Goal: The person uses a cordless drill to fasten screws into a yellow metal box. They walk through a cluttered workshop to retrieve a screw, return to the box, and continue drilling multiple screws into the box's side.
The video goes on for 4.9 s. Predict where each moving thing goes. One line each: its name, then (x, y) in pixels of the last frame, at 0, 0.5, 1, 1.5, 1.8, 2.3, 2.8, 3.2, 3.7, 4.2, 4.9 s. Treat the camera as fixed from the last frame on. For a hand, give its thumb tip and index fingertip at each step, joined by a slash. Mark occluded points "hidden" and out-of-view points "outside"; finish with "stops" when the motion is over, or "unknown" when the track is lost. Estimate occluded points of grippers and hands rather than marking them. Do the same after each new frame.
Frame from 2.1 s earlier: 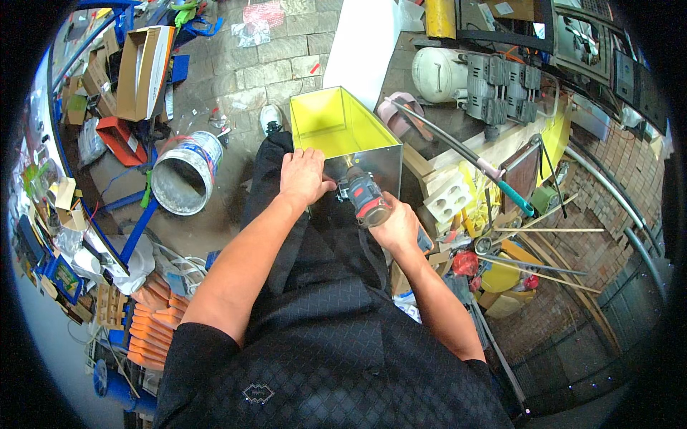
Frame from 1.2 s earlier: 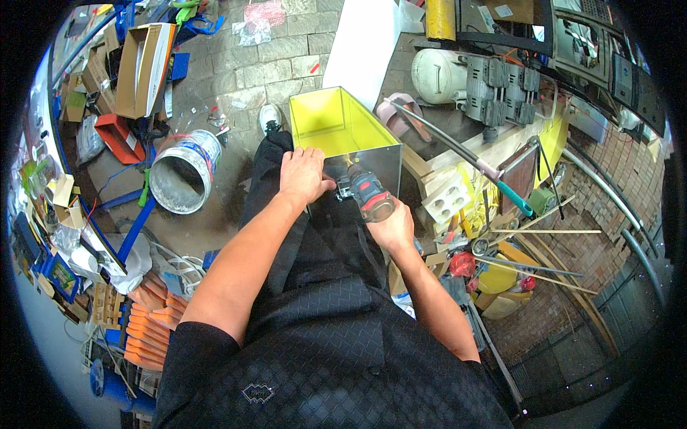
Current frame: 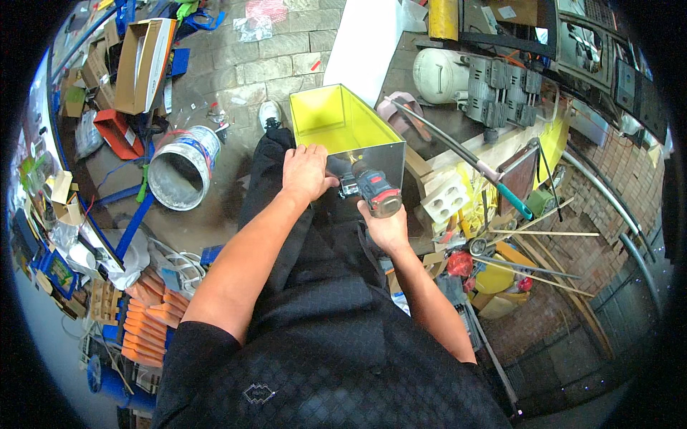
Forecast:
cordless drill: (378, 192) (367, 202) (387, 199) (378, 201) (375, 195) (379, 191) stops
right hand: (360, 204)/(369, 201) (380, 207)/(389, 201) (380, 219)/(398, 199) (370, 220)/(383, 206) (368, 208)/(381, 201) (366, 208)/(378, 201) (366, 206)/(379, 200) stops

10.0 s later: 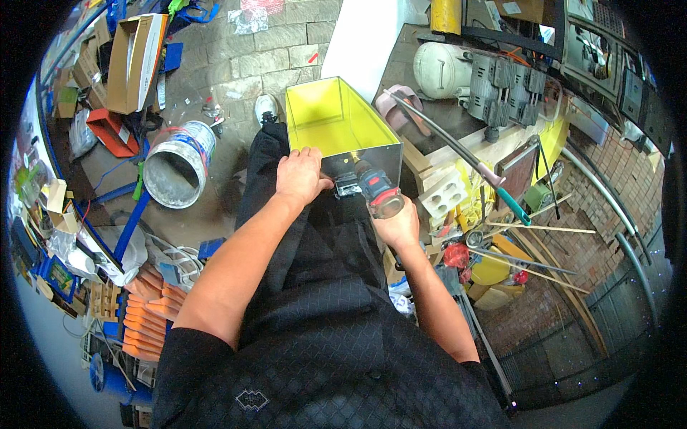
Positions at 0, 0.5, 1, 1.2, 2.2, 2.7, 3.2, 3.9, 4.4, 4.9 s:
cordless drill: (379, 191) (378, 191) (376, 190) (378, 194) (372, 203) (373, 198) (375, 195) (375, 196) (369, 201) (374, 198)

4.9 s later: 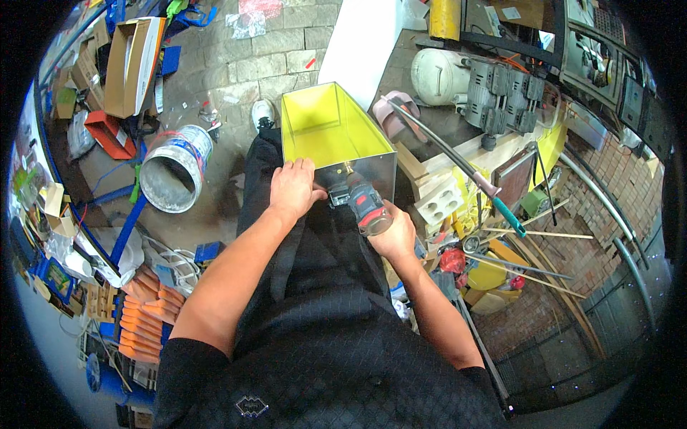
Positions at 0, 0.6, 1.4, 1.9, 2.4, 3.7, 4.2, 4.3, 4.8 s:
cordless drill: (368, 207) (369, 207) (367, 209) (370, 203) (369, 208) (370, 208) (381, 227) (381, 224) (363, 224)
right hand: (364, 220)/(377, 207) (368, 215)/(383, 208) (369, 214)/(384, 210) (367, 217)/(380, 205) (384, 209)/(390, 204) (365, 224)/(383, 210) (368, 245)/(385, 228) (369, 243)/(385, 226) (359, 237)/(374, 224)

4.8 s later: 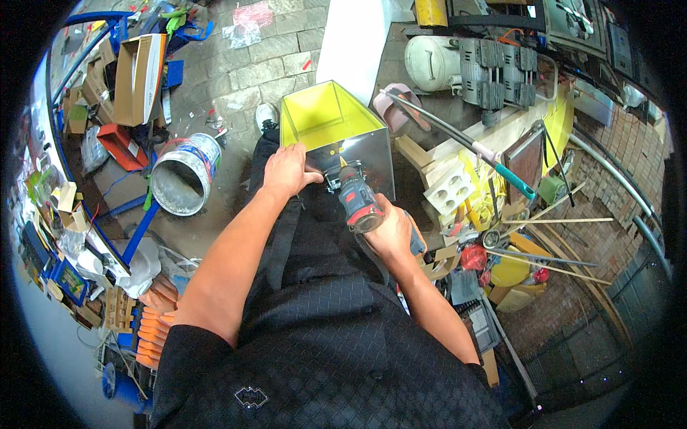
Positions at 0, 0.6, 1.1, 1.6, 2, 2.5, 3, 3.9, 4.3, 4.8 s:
cordless drill: (360, 203) (349, 191) (356, 189) stops
right hand: (357, 215)/(372, 203) (351, 203)/(364, 191) (358, 197)/(372, 187) (353, 199)/(369, 191) (355, 200)/(371, 187) (351, 199)/(369, 190) (350, 198)/(365, 191) (354, 199)/(366, 188) (349, 197)/(364, 190) (347, 199)/(364, 190)

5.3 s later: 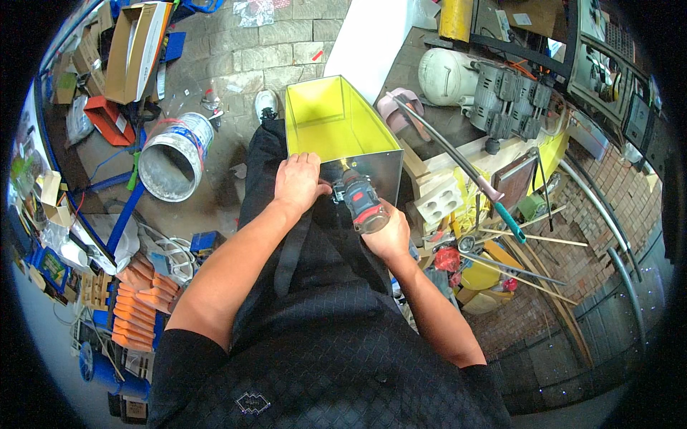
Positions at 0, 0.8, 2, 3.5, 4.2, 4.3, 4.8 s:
right hand: (355, 217)/(371, 211) (357, 216)/(372, 210) (360, 221)/(373, 209) (389, 204)/(392, 199) (374, 207)/(387, 202) (373, 208)/(387, 202) (363, 215)/(379, 205)

